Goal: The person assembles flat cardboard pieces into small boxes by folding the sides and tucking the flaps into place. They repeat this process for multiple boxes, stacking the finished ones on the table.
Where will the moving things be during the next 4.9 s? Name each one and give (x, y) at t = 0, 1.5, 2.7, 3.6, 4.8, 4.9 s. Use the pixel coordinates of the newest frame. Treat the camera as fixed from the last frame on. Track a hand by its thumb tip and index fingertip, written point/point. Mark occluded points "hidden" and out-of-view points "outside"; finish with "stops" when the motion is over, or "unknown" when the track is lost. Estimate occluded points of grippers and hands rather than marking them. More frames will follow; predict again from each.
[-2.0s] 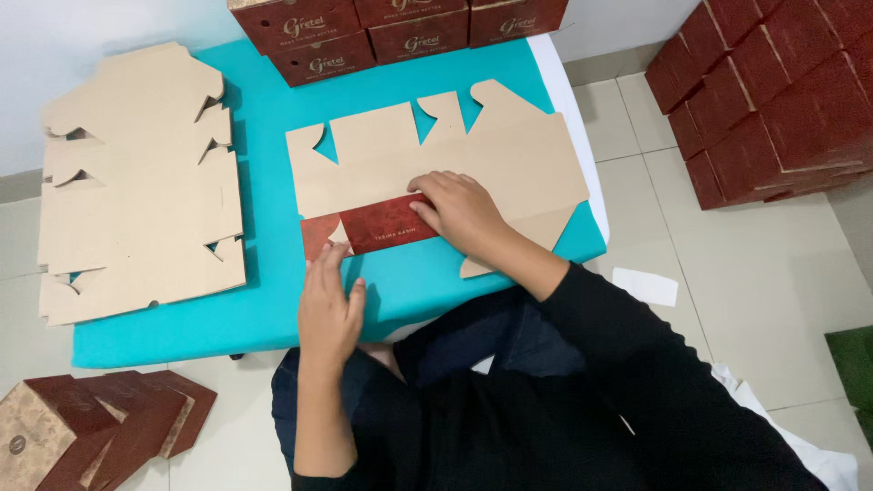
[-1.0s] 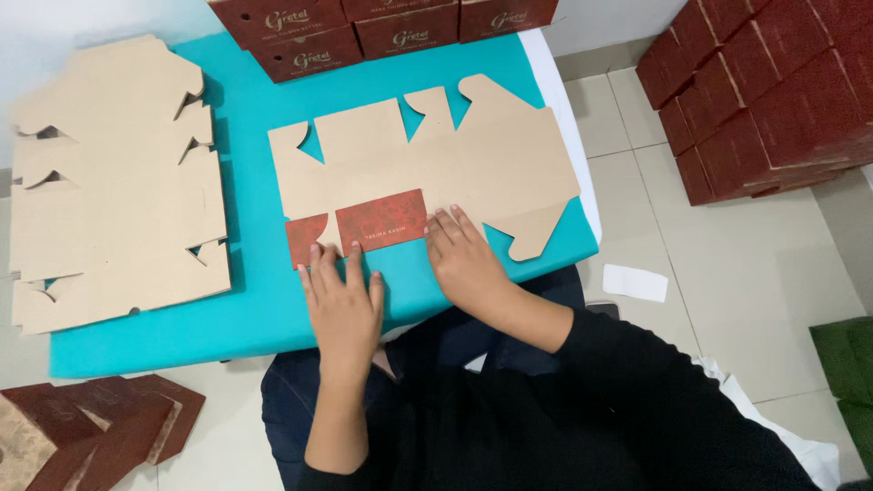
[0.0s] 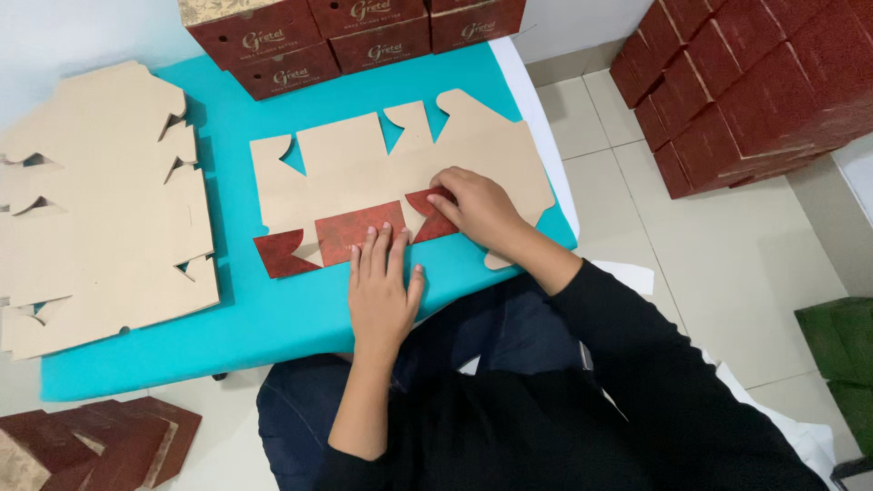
red and tan cardboard box: (402, 177) (404, 181) (409, 181) (361, 162) (405, 160) (404, 158)
left hand: (417, 266)/(406, 230) (477, 275)/(441, 229) (505, 270)/(477, 222) (455, 305)/(431, 252) (408, 292)/(399, 255) (407, 290)/(399, 254)
right hand: (433, 198)/(432, 189) (512, 268)/(494, 228) (550, 214)/(538, 211) (458, 124)/(453, 108) (441, 303)/(420, 284) (445, 315)/(427, 279)

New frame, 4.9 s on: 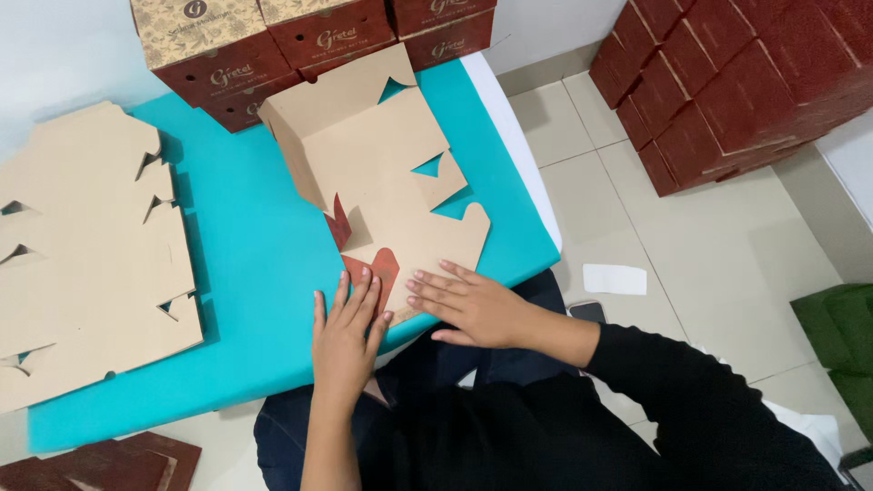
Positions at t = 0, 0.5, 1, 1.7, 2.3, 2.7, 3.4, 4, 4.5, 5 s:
red and tan cardboard box: (378, 183) (376, 184) (403, 196) (416, 215) (418, 210) (415, 206) (416, 209) (416, 197) stops
left hand: (390, 314)/(380, 278) (450, 335)/(426, 297) (404, 361)/(355, 324) (312, 323)/(299, 280) (303, 292)/(299, 278) (293, 293)/(296, 276) (365, 294)/(344, 269) (381, 294)/(374, 264) (381, 285)/(374, 265) (396, 281)/(385, 251)
right hand: (429, 338)/(408, 303) (436, 304)/(419, 284) (462, 252)/(455, 246) (378, 316)/(355, 286) (329, 282)/(315, 265) (370, 284)/(359, 271) (420, 320)/(397, 268) (399, 245)/(408, 234) (412, 254)/(415, 252) (458, 300)/(450, 242)

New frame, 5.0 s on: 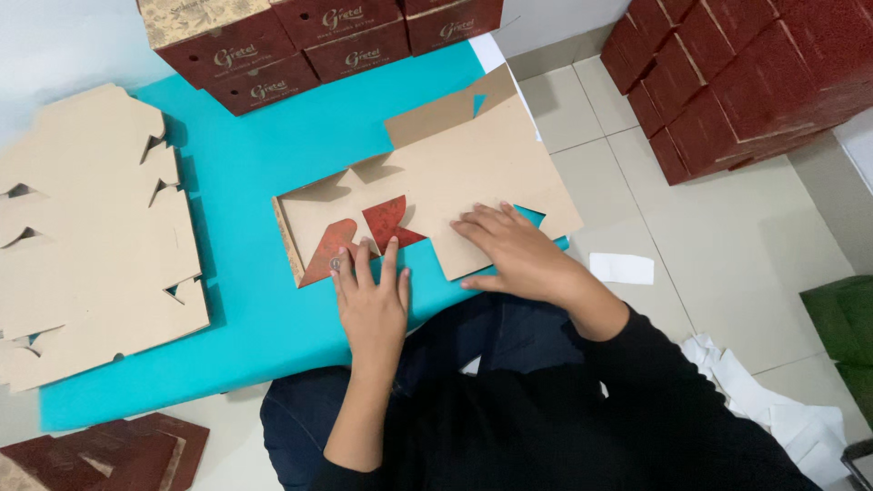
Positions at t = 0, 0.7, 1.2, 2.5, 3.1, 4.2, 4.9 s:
red and tan cardboard box: (426, 184) (420, 179) (419, 179) (381, 197) (370, 192) (365, 191) (359, 194)
left hand: (403, 269)/(391, 239) (458, 262)/(430, 221) (461, 258)/(431, 226) (458, 273)/(424, 232) (464, 252)/(452, 221) (468, 253)/(459, 214) (406, 146)/(393, 115)
right hand: (465, 289)/(457, 231) (477, 195)/(479, 157) (466, 227)/(463, 225) (509, 231)/(494, 219) (514, 227)/(497, 206) (502, 213)/(500, 185) (489, 211)/(498, 198)

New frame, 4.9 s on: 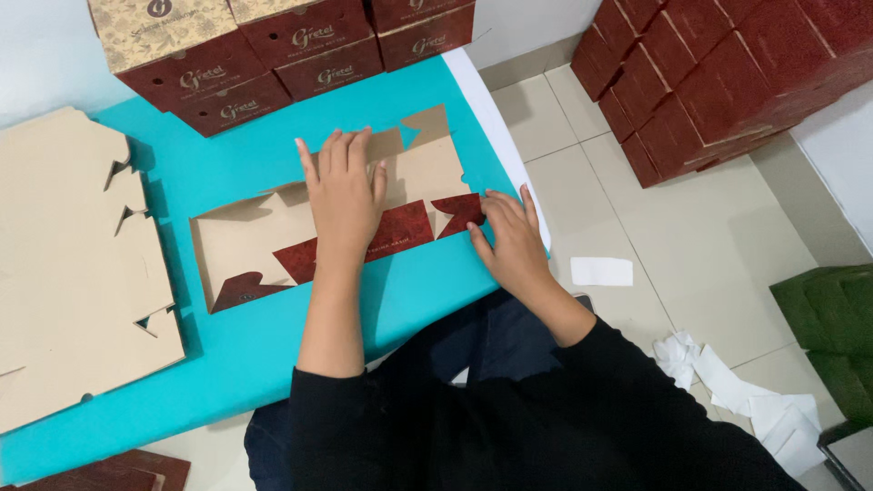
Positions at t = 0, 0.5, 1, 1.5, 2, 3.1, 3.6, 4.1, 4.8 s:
red and tan cardboard box: (337, 214) (310, 237) (300, 236) (299, 234) (302, 233) (301, 232) (304, 235) (299, 234) (295, 244)
left hand: (383, 163)/(368, 133) (384, 173)/(375, 148) (359, 254)/(365, 240) (357, 253)/(359, 241) (368, 253)/(364, 239) (357, 251)/(362, 237) (287, 299)/(249, 281) (317, 280)/(315, 278) (336, 278)/(340, 277)
right hand: (469, 224)/(478, 211) (421, 228)/(417, 222) (388, 240)/(386, 231) (401, 226)/(400, 222) (406, 225)/(405, 222) (384, 242)/(374, 228) (388, 241)/(377, 233) stops

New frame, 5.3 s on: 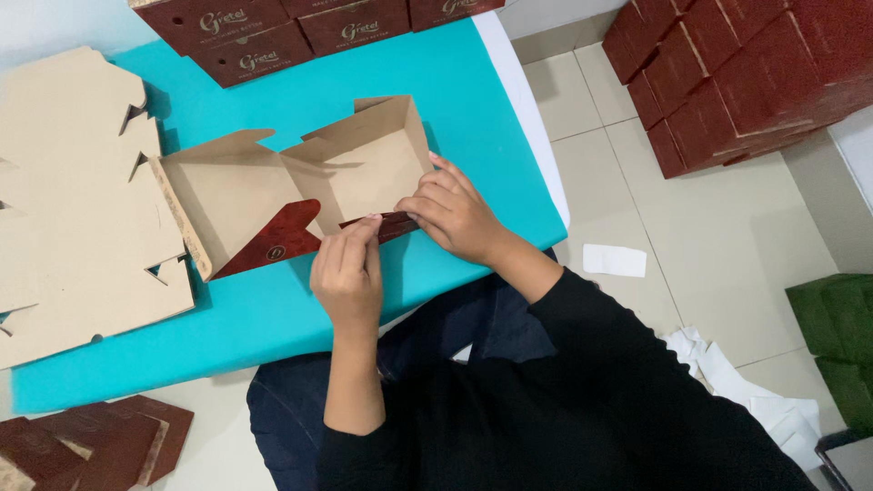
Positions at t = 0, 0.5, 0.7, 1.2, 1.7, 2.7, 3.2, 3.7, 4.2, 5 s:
red and tan cardboard box: (307, 188) (319, 166) (335, 156) (365, 154) (375, 174) (325, 160) (319, 140) (330, 137) (331, 118) (346, 107)
left hand: (369, 220)/(378, 223) (374, 217)/(384, 214) (367, 218)/(377, 217) (388, 219)/(386, 214) (344, 236)/(349, 225) (360, 231)/(368, 222) (362, 216)/(331, 208) (356, 204)/(332, 174) (373, 206)/(337, 143) (355, 178)/(341, 178)
right hand: (402, 213)/(396, 204) (401, 215)/(396, 207) (401, 217)/(395, 208) (398, 219)/(394, 208) (458, 160)/(426, 143) (410, 183)/(379, 177) (400, 182)/(380, 167) (389, 181)/(388, 174) (384, 150)/(338, 125) (401, 148)/(388, 143)

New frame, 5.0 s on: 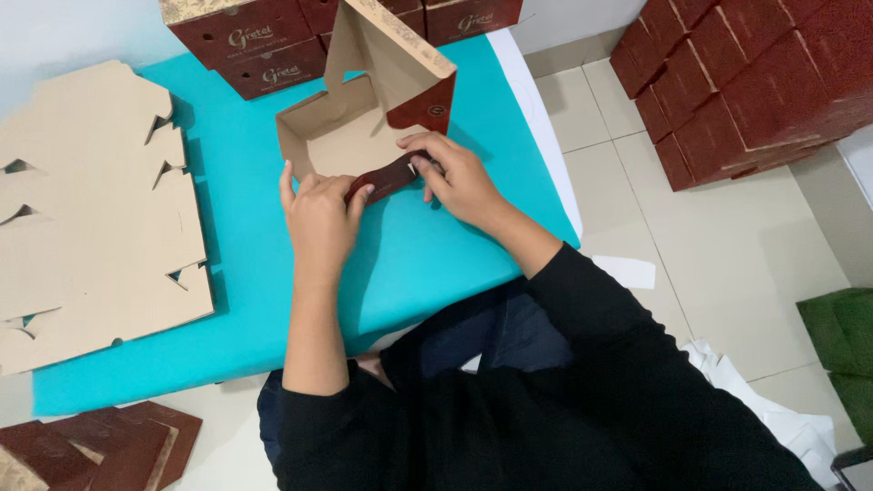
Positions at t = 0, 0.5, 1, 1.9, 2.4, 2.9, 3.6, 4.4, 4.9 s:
red and tan cardboard box: (366, 120) (370, 121) (368, 122) (358, 131) (359, 131) (361, 132) (375, 166) (376, 158) (379, 168)
left hand: (371, 188)/(358, 188) (374, 187)/(365, 182) (389, 198)/(374, 187) (355, 184)/(344, 188) (360, 186)/(349, 189) (380, 189)/(370, 194) (306, 183)/(258, 141) (316, 186)/(306, 140) (324, 193)/(311, 146)
right hand: (418, 160)/(405, 154) (408, 167)/(394, 165) (408, 174)/(386, 162) (405, 181)/(374, 166) (406, 182)/(377, 166) (407, 184)/(378, 170) (447, 143)/(441, 151) (431, 126)/(435, 102) (444, 137)/(440, 112)

